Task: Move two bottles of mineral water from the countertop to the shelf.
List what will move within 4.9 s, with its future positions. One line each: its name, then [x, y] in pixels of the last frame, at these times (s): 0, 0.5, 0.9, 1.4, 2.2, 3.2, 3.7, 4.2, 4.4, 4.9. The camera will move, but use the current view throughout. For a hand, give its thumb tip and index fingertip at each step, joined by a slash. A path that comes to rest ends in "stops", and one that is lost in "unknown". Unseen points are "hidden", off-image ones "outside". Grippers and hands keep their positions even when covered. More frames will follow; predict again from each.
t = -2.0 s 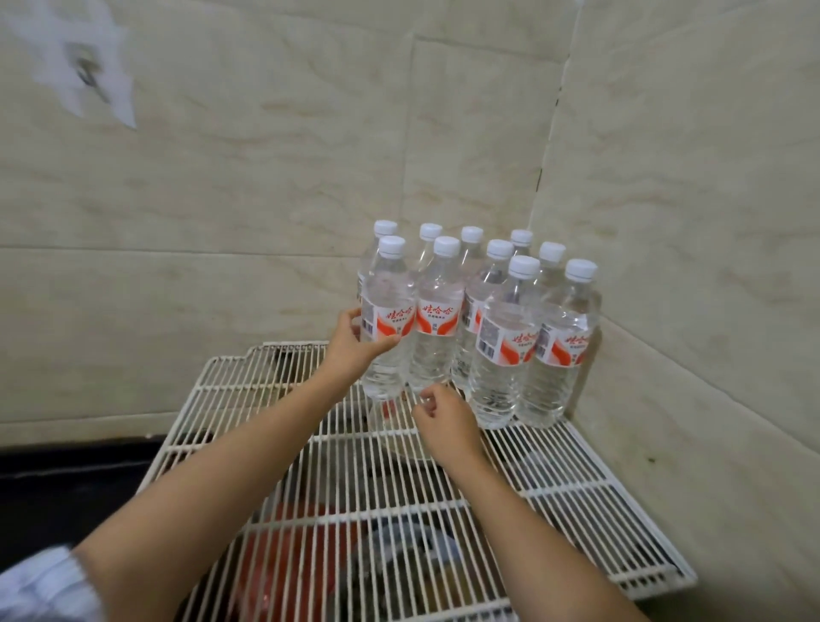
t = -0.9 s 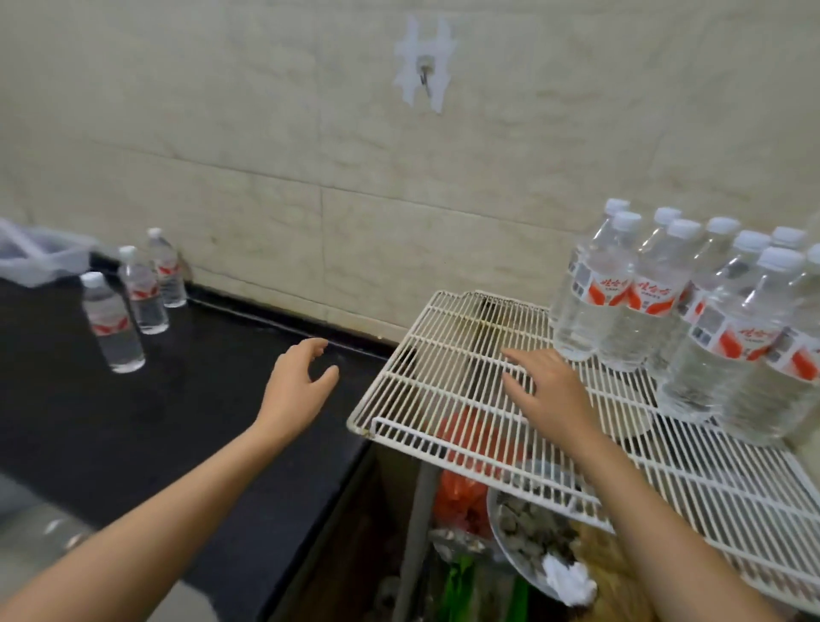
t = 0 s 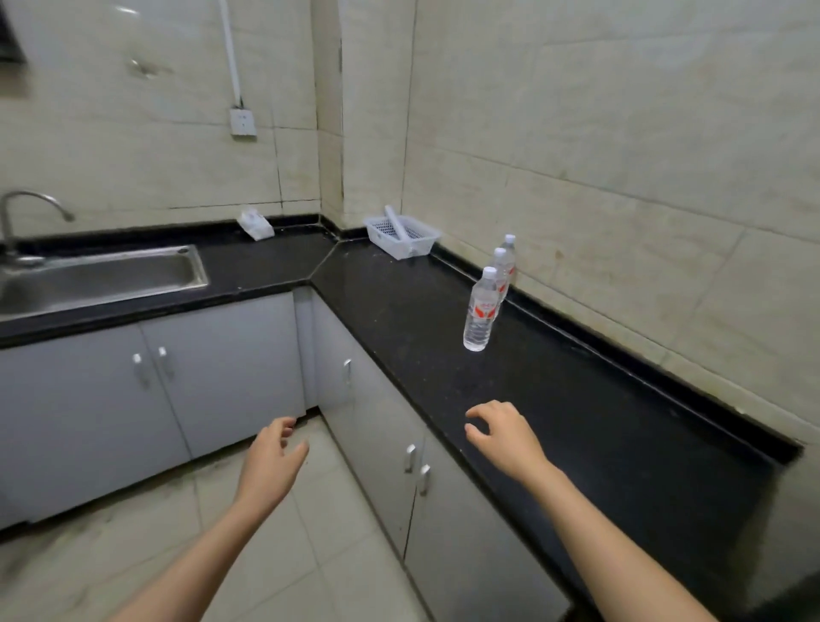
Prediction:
clear water bottle with red label: [482, 312] [482, 312] [482, 312] [482, 312] [482, 303] [450, 344] [455, 497] outside outside hidden
clear water bottle with red label: [500, 278] [500, 278] [500, 278] [500, 278] [500, 278] [450, 301] [494, 371] [673, 427] outside outside
left hand: [303, 442]/[294, 424] [308, 325]/[300, 316] [322, 316]/[318, 311] [373, 279]/[374, 277] [483, 291]/[486, 275] [430, 305]/[462, 314] [453, 376]/[512, 402] [616, 438]/[726, 483] outside outside
right hand: [467, 422]/[465, 411] [428, 334]/[428, 332] [428, 325]/[428, 325] [450, 330]/[451, 332] [463, 301]/[487, 306] [442, 338]/[450, 344] [447, 464]/[457, 505] outside outside unknown

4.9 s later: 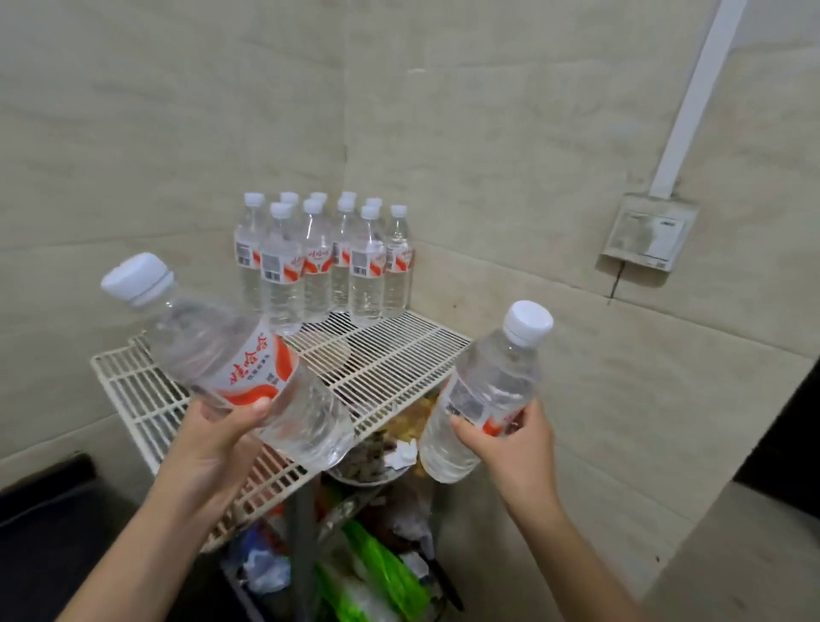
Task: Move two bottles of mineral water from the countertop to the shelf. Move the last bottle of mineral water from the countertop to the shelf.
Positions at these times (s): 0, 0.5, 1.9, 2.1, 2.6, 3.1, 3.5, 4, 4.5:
clear water bottle with red label: [484, 395] [380, 276] [344, 269] stops
clear water bottle with red label: [237, 365] [259, 337] [317, 280] stops
left hand: [274, 409]/[277, 350] [308, 351]/[258, 327] [320, 296]/[301, 283] [313, 304]/[286, 304] [126, 463]/[114, 454] unknown
right hand: [438, 424]/[482, 379] [359, 287]/[381, 274] [341, 300]/[363, 260] [346, 298]/[362, 263] [314, 316]/[293, 308] outside unknown

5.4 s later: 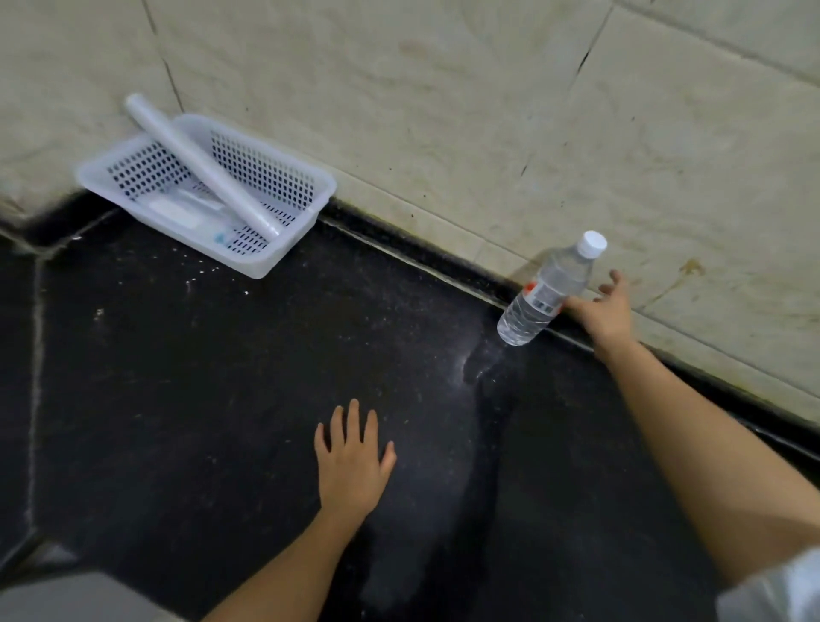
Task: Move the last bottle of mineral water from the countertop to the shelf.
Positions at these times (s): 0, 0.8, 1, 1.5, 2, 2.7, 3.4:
clear water bottle with red label: [548, 291] [621, 451] outside outside hidden hidden outside
left hand: [388, 454]/[367, 446] [403, 458]/[373, 427] [522, 496]/[488, 446] outside outside outside outside
right hand: [554, 296]/[606, 274] [603, 454]/[653, 422] outside unknown

